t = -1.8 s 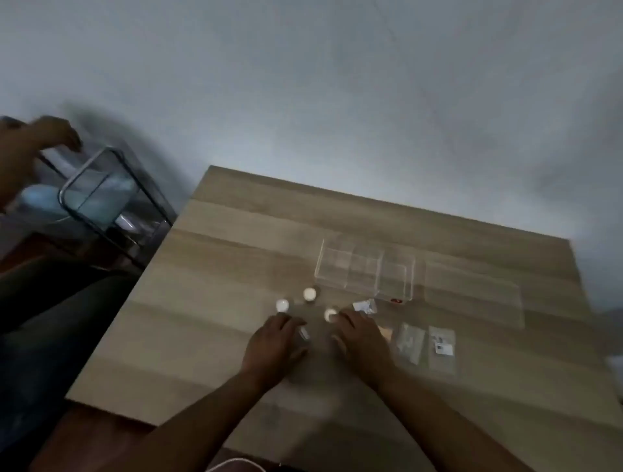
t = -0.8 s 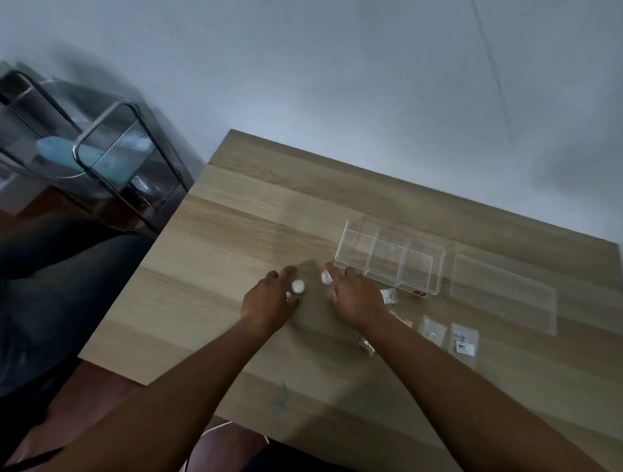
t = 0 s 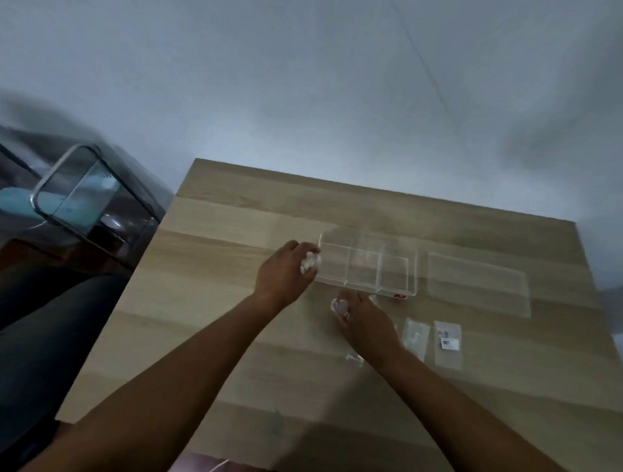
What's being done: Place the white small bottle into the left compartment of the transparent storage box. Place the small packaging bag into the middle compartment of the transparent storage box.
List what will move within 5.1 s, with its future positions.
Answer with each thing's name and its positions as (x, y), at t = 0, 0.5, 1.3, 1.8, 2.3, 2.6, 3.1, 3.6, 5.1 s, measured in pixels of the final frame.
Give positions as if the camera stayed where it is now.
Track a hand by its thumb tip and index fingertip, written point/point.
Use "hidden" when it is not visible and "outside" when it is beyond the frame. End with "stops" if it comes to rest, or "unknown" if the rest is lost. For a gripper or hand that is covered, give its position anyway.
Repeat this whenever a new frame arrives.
small white-capped bottle: (311, 260) (340, 257) (329, 263) (323, 267) stops
small white-capped bottle: (304, 267) hidden hidden (326, 250) stops
small white-capped bottle: (339, 306) (371, 310) (333, 257) (335, 264) (336, 270) stops
small bag of white pieces: (374, 301) (374, 301) (374, 301) (374, 301) (374, 301) (374, 301) (374, 301) (374, 301) (377, 315)
small bag of pale green pieces: (354, 360) (354, 360) (354, 360) (354, 360) (354, 360) (354, 360) (354, 360) (354, 360) (364, 328)
left hand: (315, 268)/(317, 249) (341, 253)/(347, 247) (314, 266)/(313, 257) (316, 264)/(314, 259) (315, 263)/(314, 258) (314, 264)/(314, 259) (314, 263)/(315, 254) (369, 341)/(357, 321) (371, 321)/(367, 315)
right hand: (335, 308)/(336, 298) (368, 318)/(369, 298) (329, 259)/(331, 250) (323, 266)/(327, 258) (330, 249)/(322, 242) (331, 249)/(330, 246) (369, 252)/(364, 251) (395, 328)/(395, 321) (401, 329)/(396, 330)

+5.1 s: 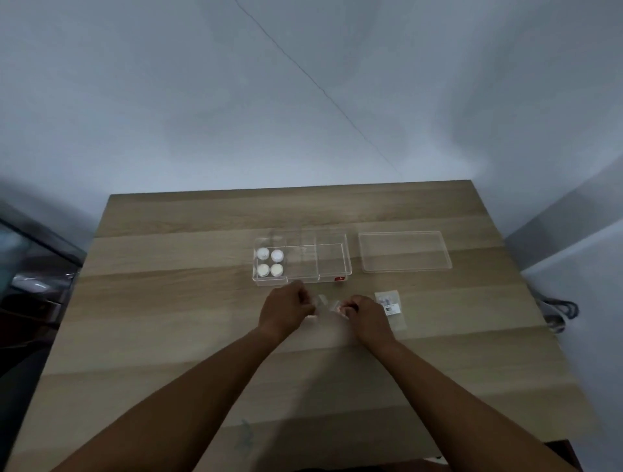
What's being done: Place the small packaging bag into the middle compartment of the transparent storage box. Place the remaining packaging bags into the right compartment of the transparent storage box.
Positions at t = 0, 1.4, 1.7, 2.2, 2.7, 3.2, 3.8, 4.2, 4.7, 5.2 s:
small bag of white pieces: (318, 301) (301, 271) stops
small bag of orange pieces: (342, 308) (310, 249) (300, 256) stops
clear plastic bag: (361, 320) (361, 320) (361, 320) (361, 320) (361, 320) (367, 323) (356, 306) (332, 254) (335, 256) (331, 259)
clear bag with white label: (390, 308) hidden hidden hidden (389, 308) (390, 306) (394, 309) (388, 307) (388, 296) (352, 245)
left hand: (315, 309)/(309, 304) (247, 267)/(247, 252) (246, 269)/(249, 258) (254, 261)/(253, 249) (351, 301)/(344, 300) (363, 318)/(356, 315) (353, 307)/(346, 300) (333, 256)/(323, 245) (339, 257)/(332, 244) (284, 237)/(283, 223)
right hand: (345, 308)/(341, 310) (315, 246)/(314, 245) (304, 250)/(302, 249) (324, 251)/(317, 250) (396, 292)/(395, 290) (392, 315)/(403, 315) (400, 314)/(398, 324) (395, 316)/(393, 319) (397, 303)/(392, 306) (359, 252)/(360, 251)

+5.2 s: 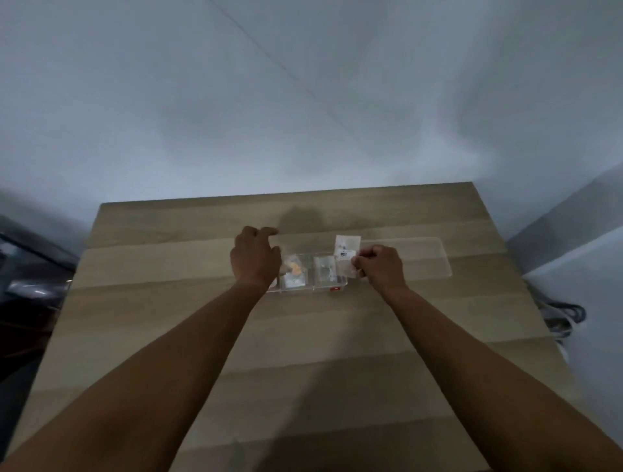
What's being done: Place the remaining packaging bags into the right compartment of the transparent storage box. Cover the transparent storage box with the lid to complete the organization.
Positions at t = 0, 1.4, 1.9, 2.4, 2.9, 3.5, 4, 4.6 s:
clear bag with white label: (347, 255) (325, 268) stops
transparent box lid: (407, 258) (407, 258) (398, 257) (397, 255) (353, 236) (291, 262) (294, 267) (295, 266)
left hand: (276, 247)/(275, 232) (291, 246)/(289, 230) (390, 274)/(373, 243) (381, 273)/(364, 249) (313, 247)/(312, 223) (249, 273)/(247, 259) (250, 281)/(254, 264) (244, 290)/(246, 266)
right hand: (354, 262)/(355, 260) (379, 256)/(378, 254) (430, 269)/(445, 255) (424, 267)/(439, 260) (396, 248)/(407, 234) (328, 271)/(340, 253) (331, 281)/(342, 262) (337, 291)/(344, 268)

